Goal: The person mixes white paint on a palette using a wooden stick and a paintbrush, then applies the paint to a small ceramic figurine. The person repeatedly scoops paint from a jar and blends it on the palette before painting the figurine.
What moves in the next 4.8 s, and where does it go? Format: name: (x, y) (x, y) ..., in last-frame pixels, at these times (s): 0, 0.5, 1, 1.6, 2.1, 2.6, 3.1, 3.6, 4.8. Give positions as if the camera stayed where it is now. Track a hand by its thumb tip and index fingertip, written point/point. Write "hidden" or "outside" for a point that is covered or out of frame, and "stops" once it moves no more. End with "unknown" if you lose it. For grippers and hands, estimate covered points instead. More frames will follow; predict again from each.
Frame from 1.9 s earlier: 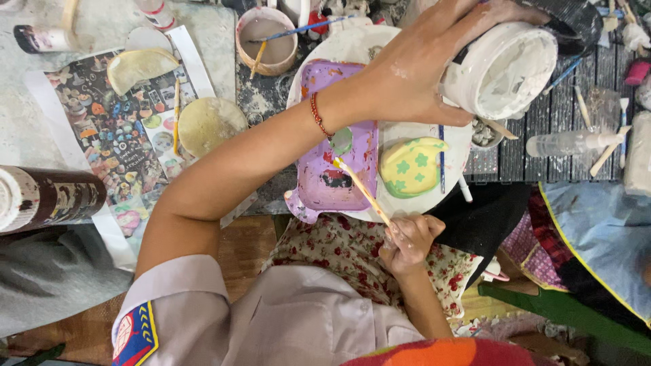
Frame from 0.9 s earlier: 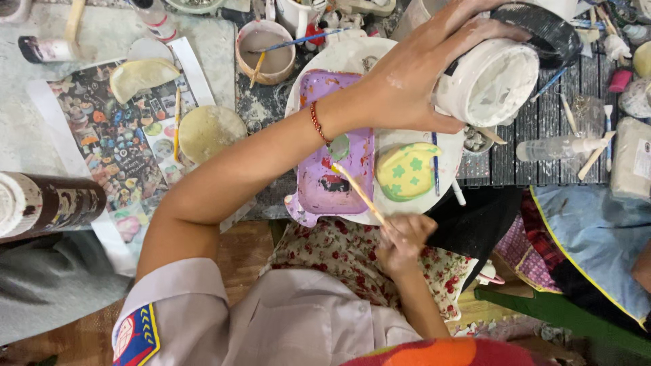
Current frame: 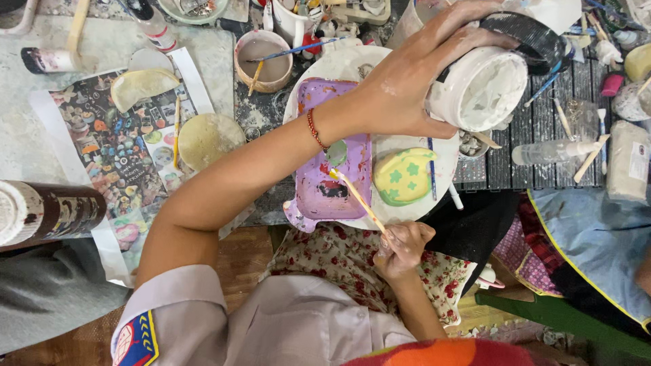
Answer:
white paint jar: (480, 88) (483, 87) (482, 93) (458, 150) (459, 148) (459, 149) (458, 150) (457, 146) (477, 93)
black jar lid: (531, 39) (533, 34) (531, 40) (512, 114) (513, 110) (514, 112) (512, 112) (511, 109) (522, 43)
wooden stick: (362, 202) (357, 198) (427, 227) (483, 179) (477, 159) (486, 161) (480, 164) (475, 176) (352, 200)
left hand: (436, 125)/(495, 48) (444, 122)/(505, 42) (442, 134)/(499, 52) (442, 176)/(471, 122) (449, 173)/(478, 119) (448, 175)/(479, 118) (448, 175)/(477, 121) (446, 174)/(477, 115) (438, 132)/(497, 50)
right hand: (384, 234)/(384, 233) (382, 229)/(383, 229) (430, 240)/(443, 238) (475, 214)/(494, 216) (464, 188)/(482, 189) (477, 189)/(498, 191) (469, 188)/(492, 189) (487, 214)/(506, 217) (371, 240)/(373, 234)

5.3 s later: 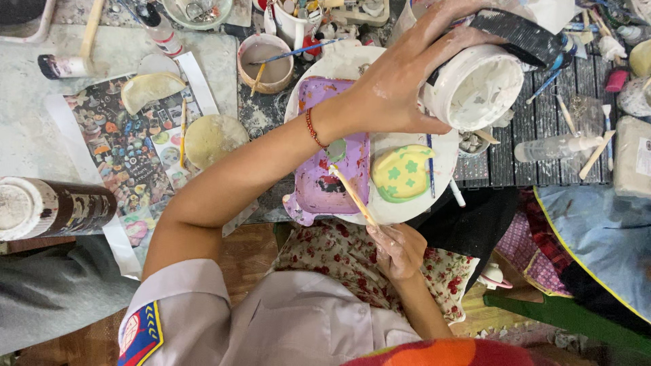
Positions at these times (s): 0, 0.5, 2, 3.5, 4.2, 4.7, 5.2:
white paint jar: (474, 87) (476, 86) (455, 128) (469, 81) (472, 81) (474, 83) (475, 87)
black jar lid: (519, 36) (521, 34) (503, 84) (509, 26) (513, 27) (516, 29) (515, 36)
wooden stick: (354, 196) (380, 197) (492, 167) (356, 198) stops
thin blue paintbrush: hidden hidden (469, 13) hidden hidden hidden outside
left hand: (436, 126)/(488, 44) (437, 127)/(483, 39) (453, 151)/(465, 97) (442, 121)/(477, 34) (435, 122)/(473, 34) (435, 124)/(475, 36) (445, 126)/(480, 48)
right hand: (374, 237)/(375, 230) (414, 240)/(407, 228) (513, 192)/(517, 183) (376, 237)/(373, 229) (378, 236)/(375, 229) (373, 233)/(373, 227) (375, 229)/(374, 225)

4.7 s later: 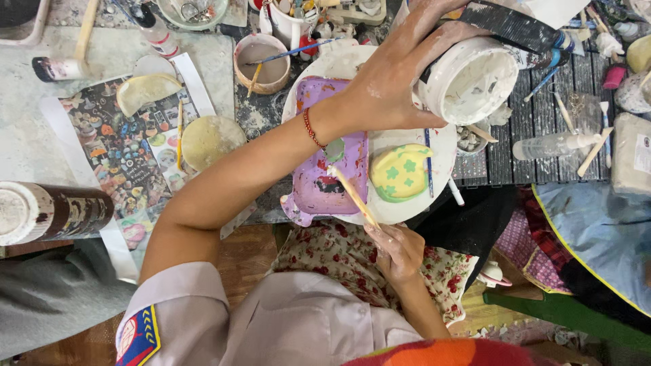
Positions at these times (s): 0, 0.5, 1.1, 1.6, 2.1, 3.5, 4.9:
white paint jar: (470, 81) (472, 85) (470, 86) (473, 86) (473, 97) (479, 147) (527, 110)
black jar lid: (511, 26) (512, 33) (511, 34) (513, 33) (519, 41) (523, 155) (558, 111)
wooden stick: (354, 196) (355, 195) (356, 198) (364, 200) (507, 221) (638, 210) (610, 53)
thin blue paintbrush: hidden outside outside outside outside (489, 36) (520, 3)
left hand: (432, 122)/(471, 34) (442, 124)/(475, 46) (442, 125)/(479, 46) (446, 125)/(482, 44) (455, 142)/(487, 59) (443, 184)/(504, 106) (484, 147)/(530, 69)
right hand: (372, 232)/(372, 227) (373, 229)/(372, 224) (373, 229)/(371, 225) (392, 240)/(391, 233) (504, 257)/(503, 253) (486, 179)/(564, 174) (519, 115)/(573, 105)

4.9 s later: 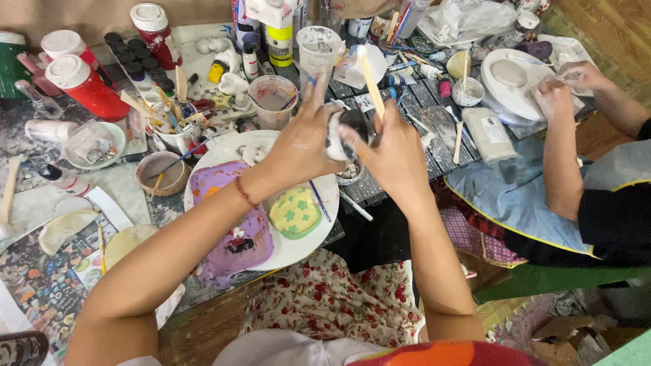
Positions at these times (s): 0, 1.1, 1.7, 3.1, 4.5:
white paint jar: (339, 135) (391, 92) (389, 95) (383, 109) (383, 109)
black jar lid: (353, 129) (406, 83) (405, 79) (388, 95) (388, 95)
wooden stick: (372, 86) (441, 48) (430, 51) (309, 114) (207, 75)
thin blue paintbrush: (310, 77) (369, 32) (345, 32) (281, 102) (342, 138)
left hand: (344, 167)/(341, 110) (394, 117)/(401, 59) (384, 100)/(369, 34) (309, 132)/(318, 131) (183, 111)/(194, 117)
right hand: (345, 139)/(377, 121) (390, 95)/(426, 77) (386, 88)/(427, 72) (332, 141)/(339, 131) (337, 142)/(343, 138)

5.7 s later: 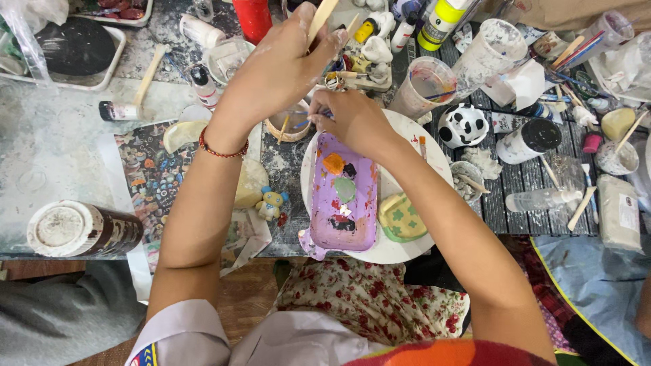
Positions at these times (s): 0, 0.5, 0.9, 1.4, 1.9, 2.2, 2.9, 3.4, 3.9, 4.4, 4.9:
wooden stick: (321, 18) (322, 18) (325, 19) (363, 14) (387, 39) (404, 49) (417, 68) (422, 92) (426, 104) (440, 126) (442, 141)
thin blue paintbrush: (303, 110) (299, 112) (313, 110) (446, 90) (412, 92) (432, 110) (444, 138) (449, 156) (440, 161) (428, 174) (440, 194)
small crumpled tissue: hidden hidden hidden hidden hidden hidden hidden hidden (514, 167) (484, 173) (473, 188)
left hand: (339, 34)/(317, 39) (339, 38)/(318, 41) (341, 37)/(320, 39) (389, 76)/(356, 65) (399, 110)/(376, 96) (400, 115)/(382, 101) (410, 139)/(387, 122) (410, 154)/(391, 139) (409, 159)/(392, 145) (415, 174)/(407, 155) (413, 183)/(408, 171)
right hand: (315, 112)/(321, 108) (320, 121)/(319, 118) (335, 114)/(335, 108) (445, 130)/(445, 133) (423, 207)/(435, 179) (474, 130)/(471, 124) (435, 128)/(431, 112) (427, 122)/(428, 115) (522, 166)/(540, 162) (441, 188)/(459, 164) (468, 211)/(468, 191)

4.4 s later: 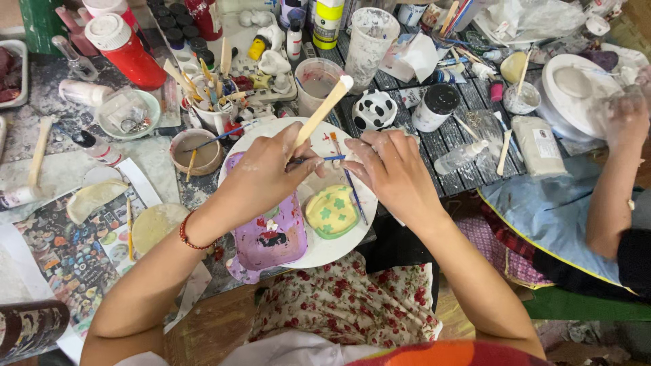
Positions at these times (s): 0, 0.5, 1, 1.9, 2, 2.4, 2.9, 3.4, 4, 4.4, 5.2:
wooden stick: (321, 112) (332, 125) (317, 110) (339, 147) (341, 149) (335, 139) (339, 151) (340, 150) (337, 155) (336, 150) (351, 169)
thin blue paintbrush: (328, 159) (348, 174) (353, 170) (362, 198) (364, 197) (359, 191) (365, 203) (365, 202) (363, 209) (359, 182) (383, 204)
small crumpled tissue: (378, 142) (381, 159) (416, 167) (415, 201) (412, 200) (427, 200) (420, 215) (433, 212) (417, 224) (428, 177) hidden
left hand: (316, 163)/(303, 148) (319, 172)/(312, 162) (320, 171)/(304, 160) (330, 201)/(333, 170) (332, 202)/(333, 173) (328, 197)/(324, 172) (331, 207)/(328, 185) (333, 205)/(333, 178) (332, 209)/(325, 193) (329, 195)/(336, 180) (334, 217)/(341, 203)
right hand: (349, 168)/(353, 142) (385, 181)/(377, 163) (416, 174)/(415, 158) (413, 201)/(409, 196) (416, 200)/(411, 195) (432, 201)/(428, 187) (419, 209)/(417, 206) (431, 209)/(425, 207) (428, 216)/(415, 226) (419, 177)/(435, 161) (391, 197)/(395, 189)

